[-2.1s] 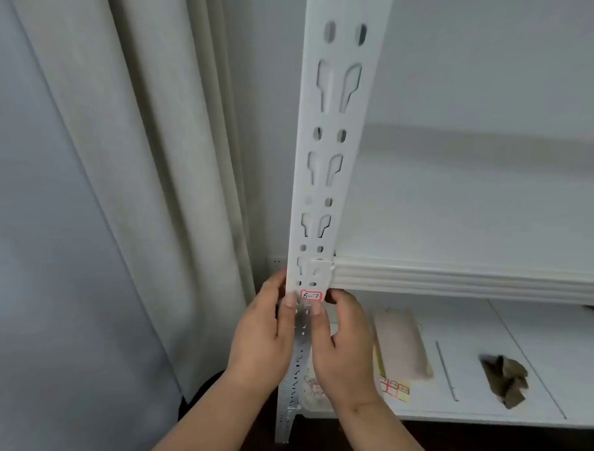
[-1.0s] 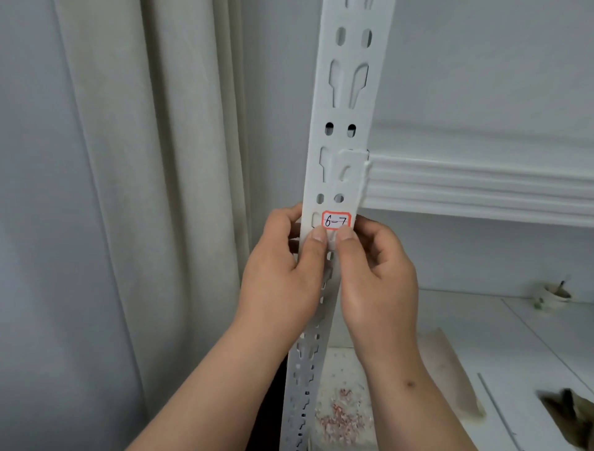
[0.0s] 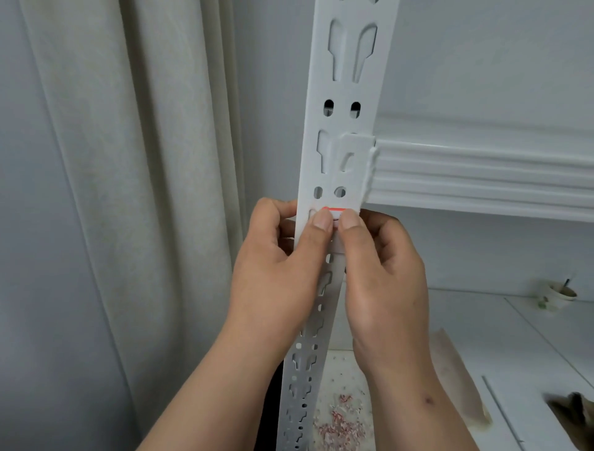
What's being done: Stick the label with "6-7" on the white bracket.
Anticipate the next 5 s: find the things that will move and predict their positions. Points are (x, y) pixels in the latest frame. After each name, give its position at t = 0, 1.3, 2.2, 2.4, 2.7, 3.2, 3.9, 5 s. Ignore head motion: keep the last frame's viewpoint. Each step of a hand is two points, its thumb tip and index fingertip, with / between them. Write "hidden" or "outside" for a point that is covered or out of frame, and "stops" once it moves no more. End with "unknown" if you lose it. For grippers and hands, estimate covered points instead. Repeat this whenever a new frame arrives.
right hand: (352, 208)/(340, 210) (350, 208)/(335, 223) (347, 206)/(333, 228) (346, 205)/(333, 225) (351, 209)/(335, 236) (351, 209)/(340, 255) (346, 206)/(355, 284) (354, 216)/(352, 279)

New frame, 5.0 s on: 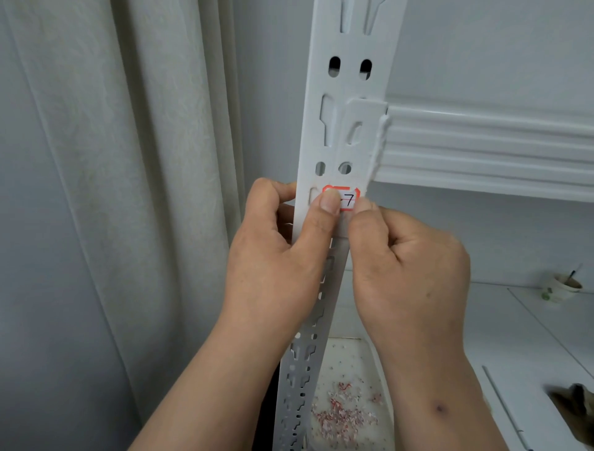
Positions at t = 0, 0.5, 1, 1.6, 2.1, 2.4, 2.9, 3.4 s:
left hand: (332, 185)/(319, 202) (332, 186)/(319, 202) (333, 184)/(319, 203) (332, 185)/(319, 203) (331, 196)/(322, 197) (335, 181)/(321, 201) (324, 175)/(315, 210) (331, 175)/(317, 206)
right hand: (361, 196)/(357, 266) (363, 197)/(359, 267) (360, 190)/(349, 262) (355, 184)/(353, 264) (356, 185)/(346, 260) (361, 200)/(368, 265) (355, 186)/(357, 267) (356, 184)/(349, 258)

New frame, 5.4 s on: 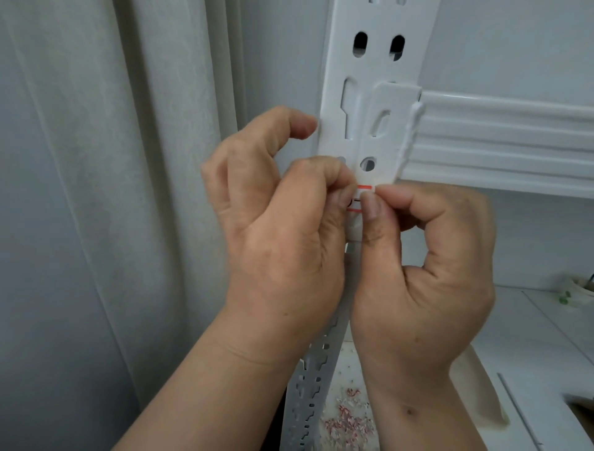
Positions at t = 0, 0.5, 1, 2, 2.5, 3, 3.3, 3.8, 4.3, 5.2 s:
left hand: (335, 171)/(341, 179) (270, 176)/(282, 176) (338, 180)/(339, 181) (325, 211)/(323, 177) (318, 222)/(345, 201) (325, 237)/(353, 220) (331, 246)/(336, 216) (346, 260)/(349, 235) (336, 259)/(341, 235) (342, 261)/(351, 240)
right hand: (380, 194)/(380, 194) (384, 214)/(385, 202) (391, 213)/(396, 204) (387, 211)/(401, 203) (385, 197)/(377, 199) (384, 204)/(380, 212) (382, 191)/(373, 199) (389, 203)/(381, 211) (387, 194)/(379, 204) (391, 190)/(379, 198)

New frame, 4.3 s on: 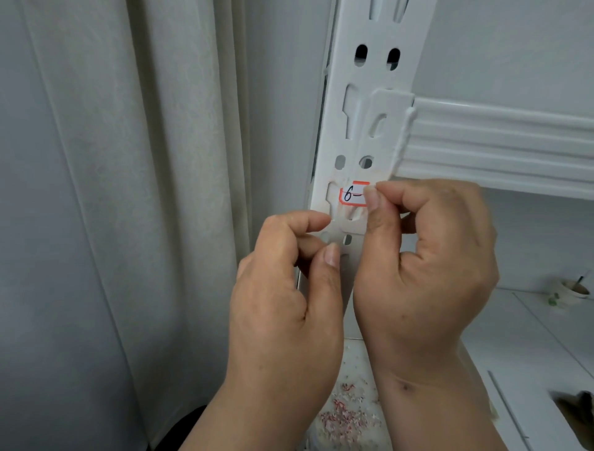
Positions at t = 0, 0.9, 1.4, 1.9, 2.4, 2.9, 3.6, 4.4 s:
left hand: (336, 249)/(341, 226) (341, 251)/(350, 230) (340, 255)/(349, 231) (332, 258)/(341, 236) (336, 263)/(342, 236) (331, 263)/(342, 240) (348, 265)/(358, 236) (351, 262)/(361, 234)
right hand: (384, 190)/(376, 199) (387, 186)/(376, 194) (390, 200)/(385, 199) (389, 183)/(381, 194) (394, 206)/(391, 207) (377, 186)/(367, 175) (388, 198)/(360, 220) (384, 202)/(355, 219)

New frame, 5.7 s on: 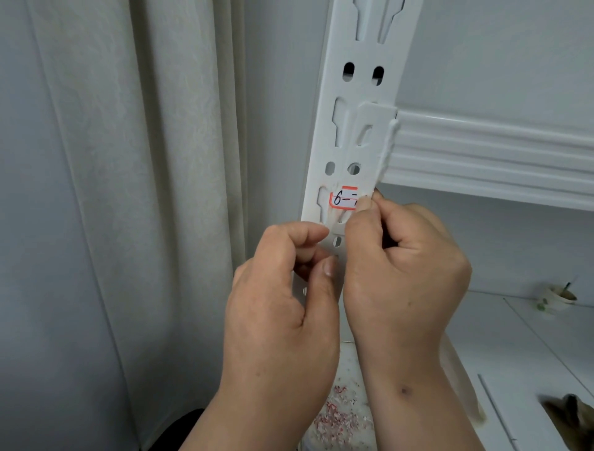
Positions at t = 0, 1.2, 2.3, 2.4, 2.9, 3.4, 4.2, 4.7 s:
left hand: (334, 264)/(342, 233) (329, 265)/(335, 236) (327, 274)/(336, 246) (328, 274)/(335, 247) (329, 274)/(337, 248) (329, 273)/(335, 244) (323, 279)/(330, 250) (328, 281)/(337, 253)
right hand: (373, 202)/(363, 246) (367, 199)/(344, 224) (377, 204)/(356, 223) (379, 205)/(360, 230) (371, 204)/(355, 196) (382, 210)/(359, 216) (376, 201)/(353, 220) (381, 208)/(365, 230)

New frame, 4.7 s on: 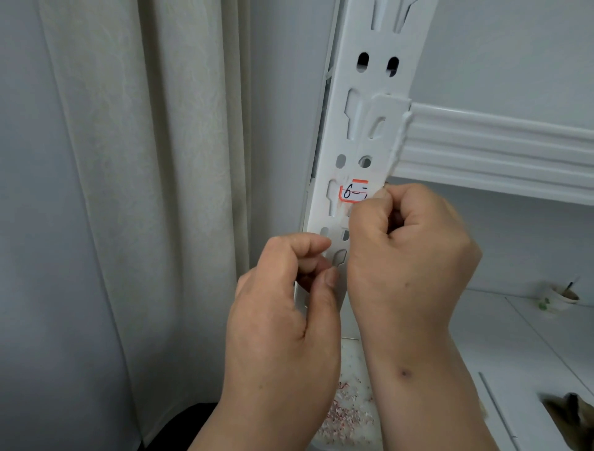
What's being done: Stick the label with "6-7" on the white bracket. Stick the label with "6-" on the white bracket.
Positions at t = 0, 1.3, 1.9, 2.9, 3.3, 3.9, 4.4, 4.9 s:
left hand: (337, 275)/(347, 246) (335, 266)/(320, 222) (342, 349)/(352, 347) (346, 369)/(362, 368) (345, 364)/(358, 374) (329, 243)/(321, 216) (344, 181)/(339, 158) (355, 177)/(346, 162)
right hand: (391, 202)/(374, 224) (363, 246)/(352, 234) (360, 380)/(347, 359) (377, 367)/(354, 342) (363, 344)/(362, 355) (383, 203)/(377, 176) (362, 180)/(339, 212) (364, 185)/(347, 222)

